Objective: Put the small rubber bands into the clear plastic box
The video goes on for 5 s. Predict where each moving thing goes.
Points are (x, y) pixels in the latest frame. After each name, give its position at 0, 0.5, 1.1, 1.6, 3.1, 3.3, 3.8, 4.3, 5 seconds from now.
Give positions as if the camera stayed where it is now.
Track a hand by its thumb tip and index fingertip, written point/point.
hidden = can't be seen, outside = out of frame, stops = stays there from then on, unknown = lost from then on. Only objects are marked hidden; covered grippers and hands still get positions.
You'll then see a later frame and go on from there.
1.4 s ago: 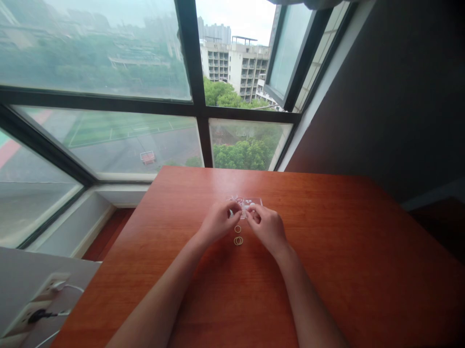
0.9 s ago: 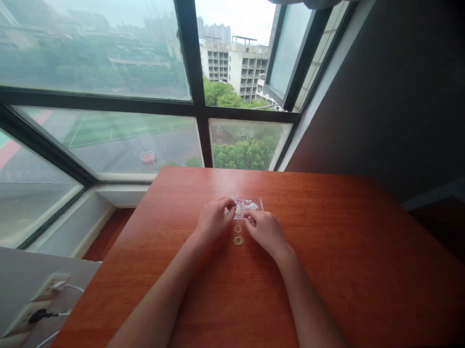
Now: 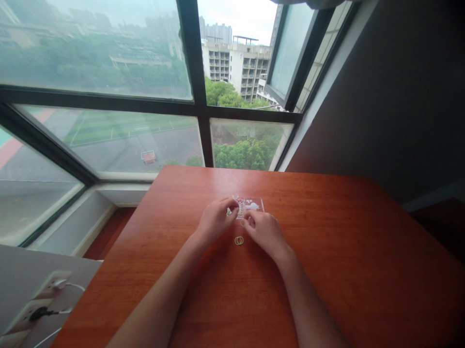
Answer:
small yellow rubber band: (240, 241) (240, 241) (240, 241) (240, 239) (246, 214) (245, 214) (242, 212) hidden hidden
small yellow rubber band: (238, 241) (238, 241) (238, 241) (238, 241) (238, 241) (238, 241) (238, 241) (238, 239) (245, 214)
right hand: (246, 221)/(246, 221) (249, 214)/(249, 214) (245, 233)/(243, 235) (240, 239)/(245, 241) (250, 212)/(250, 213) (250, 212)/(250, 214) (250, 215)/(249, 215) (243, 238)/(241, 240) (249, 215)/(249, 215)

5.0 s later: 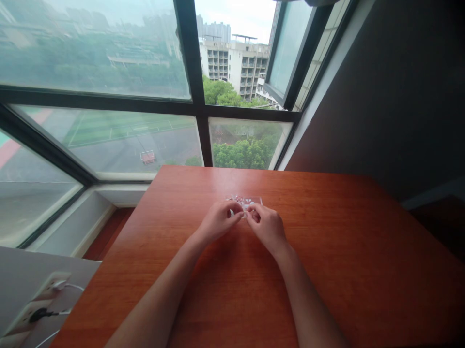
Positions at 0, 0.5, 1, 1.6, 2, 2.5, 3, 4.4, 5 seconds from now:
left hand: (241, 215)/(243, 217) (235, 212)/(237, 214) (232, 208)/(234, 207) (232, 222)/(230, 196) (232, 219)/(230, 197) (234, 219)/(232, 199) (238, 221)/(234, 202) stops
right hand: (248, 214)/(248, 214) (250, 213)/(249, 215) (256, 212)/(253, 211) (264, 209)/(264, 205) (264, 210)/(262, 205) (246, 214)/(250, 198) (243, 219)/(239, 206) (245, 221)/(240, 208) (245, 221)/(243, 203)

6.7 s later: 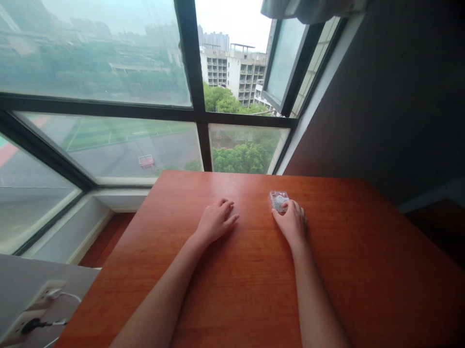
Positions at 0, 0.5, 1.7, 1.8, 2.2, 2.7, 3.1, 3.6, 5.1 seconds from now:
left hand: (237, 215)/(235, 207) (237, 216)/(238, 209) (238, 221)/(244, 222) stops
right hand: (275, 210)/(283, 208) (255, 209)/(252, 212) (244, 218)/(242, 225) stops

